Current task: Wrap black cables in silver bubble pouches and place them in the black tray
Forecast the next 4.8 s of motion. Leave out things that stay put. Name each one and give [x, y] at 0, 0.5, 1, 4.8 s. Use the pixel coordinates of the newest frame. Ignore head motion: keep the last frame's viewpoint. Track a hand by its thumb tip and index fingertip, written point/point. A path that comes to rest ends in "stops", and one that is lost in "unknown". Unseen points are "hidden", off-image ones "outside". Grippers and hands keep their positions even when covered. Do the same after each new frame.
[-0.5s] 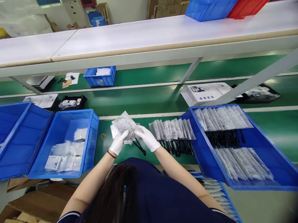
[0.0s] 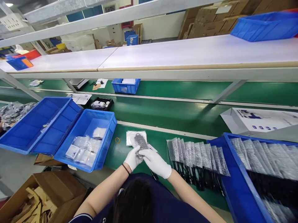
left hand: [140, 146]/[142, 147] [145, 151]/[147, 148] [148, 154]/[148, 149] unknown
right hand: [145, 156]/[139, 156] [142, 160]/[143, 164] [142, 164]/[141, 150] unknown

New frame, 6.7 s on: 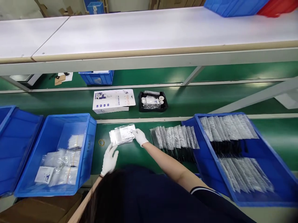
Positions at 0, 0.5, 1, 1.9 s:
white leaflet in clear bag: [126, 133] [126, 144] [126, 156] hidden
silver bubble pouch with black cable: [155, 138] [155, 138] [156, 136] [135, 147]
right hand: [132, 132]/[133, 134] [160, 141]/[163, 140] [158, 142]/[163, 142] [141, 168]/[139, 149]

